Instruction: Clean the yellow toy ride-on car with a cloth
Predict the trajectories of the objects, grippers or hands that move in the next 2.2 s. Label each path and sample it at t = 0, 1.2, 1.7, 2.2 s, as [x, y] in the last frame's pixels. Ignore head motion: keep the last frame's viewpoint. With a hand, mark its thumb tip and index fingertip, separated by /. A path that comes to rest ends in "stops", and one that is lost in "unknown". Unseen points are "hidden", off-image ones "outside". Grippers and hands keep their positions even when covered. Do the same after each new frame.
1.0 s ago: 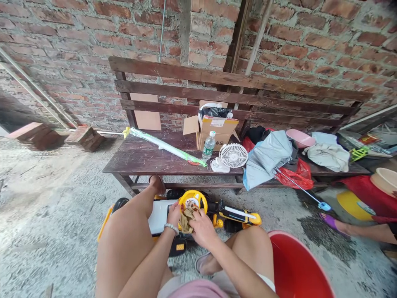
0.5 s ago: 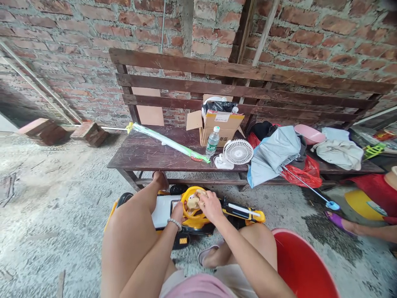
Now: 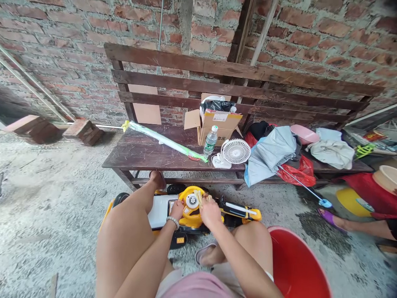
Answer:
yellowish cleaning cloth: [203, 197] [197, 199] [198, 182] [200, 182]
right hand: [202, 208]/[203, 201] [201, 204]/[199, 198] [191, 187]/[191, 188] [200, 184]/[198, 182]

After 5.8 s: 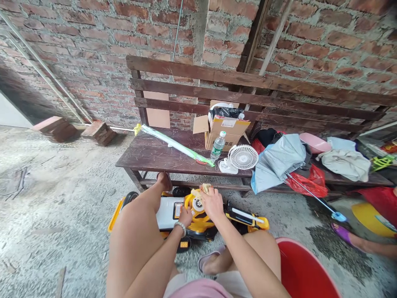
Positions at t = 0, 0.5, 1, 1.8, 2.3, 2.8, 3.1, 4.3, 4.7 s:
yellowish cleaning cloth: [201, 191] [197, 193] [202, 204] [203, 188] [218, 197] [199, 204] [196, 201] [196, 202] [200, 202]
right hand: [202, 200]/[199, 195] [199, 198]/[199, 197] [204, 211]/[203, 212] [195, 195]/[194, 198] [203, 196]/[202, 198] [204, 208]/[203, 208] [200, 202]/[197, 202] [198, 202]/[196, 202] unknown

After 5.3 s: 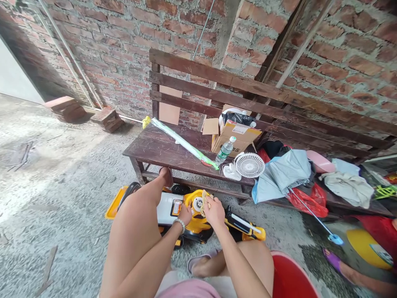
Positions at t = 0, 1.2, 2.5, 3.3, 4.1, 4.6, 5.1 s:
yellowish cleaning cloth: [205, 202] [215, 205] [230, 214] [233, 210] [236, 219] [260, 231] [253, 227]
left hand: [190, 206]/[190, 205] [195, 210]/[195, 195] [198, 216]/[200, 201] stops
right hand: [206, 203]/[204, 199] [217, 206]/[214, 201] [232, 212]/[229, 211] [231, 215]/[229, 212] [239, 221]/[237, 216] [267, 232]/[264, 229] [254, 226]/[254, 227]

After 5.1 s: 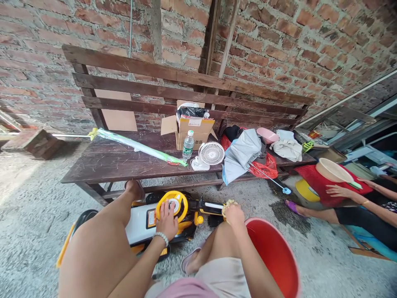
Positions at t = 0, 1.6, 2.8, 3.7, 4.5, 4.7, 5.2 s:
yellowish cleaning cloth: [227, 208] [216, 217] [211, 206] [198, 196] [203, 197] [190, 196] [196, 202]
right hand: [228, 207]/[228, 208] [216, 214]/[223, 207] [217, 206]/[214, 202] [203, 197]/[200, 196] [203, 196]/[202, 195] [189, 197]/[186, 196] [194, 204]/[190, 203]

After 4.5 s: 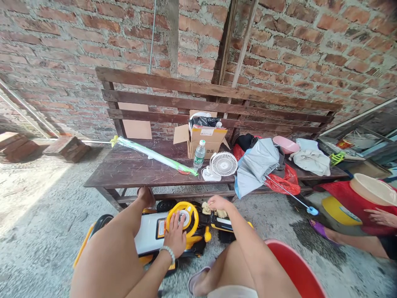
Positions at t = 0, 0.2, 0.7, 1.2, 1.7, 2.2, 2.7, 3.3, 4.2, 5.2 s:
yellowish cleaning cloth: [213, 209] [199, 208] [205, 215] [206, 209] [215, 208] [200, 212] [223, 214] [235, 222] [223, 216] [221, 243]
right hand: [213, 209]/[211, 207] [198, 208]/[195, 207] [203, 217]/[199, 215] [202, 213]/[199, 214] [202, 209]/[199, 209] [203, 210]/[198, 214] [224, 222]/[220, 214] [240, 221]/[236, 218] [223, 225]/[220, 217] [220, 237]/[216, 227]

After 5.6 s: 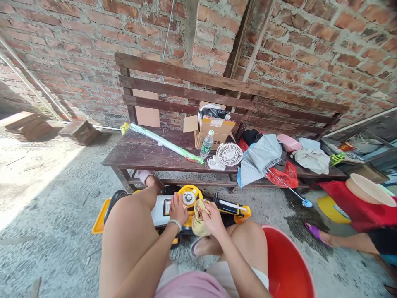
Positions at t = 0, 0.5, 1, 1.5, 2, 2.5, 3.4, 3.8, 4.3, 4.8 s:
yellowish cleaning cloth: [199, 218] [188, 194] [175, 196] [191, 209] [175, 197] [189, 198] [177, 196] [189, 188] [192, 200] [177, 201]
left hand: [184, 209]/[180, 194] [184, 210]/[180, 194] [184, 201]/[182, 198] [183, 204]/[183, 203] [174, 202]/[183, 201] [180, 203]/[183, 204] [179, 203]/[179, 204] [180, 201]/[179, 203] unknown
right hand: [203, 210]/[198, 208] [191, 205]/[186, 202] [176, 201]/[172, 202] [193, 215]/[192, 209] [176, 208]/[173, 198] [202, 202]/[197, 198] [185, 200]/[181, 199] [192, 191]/[190, 191] [192, 218]/[192, 212] [181, 215]/[176, 210]

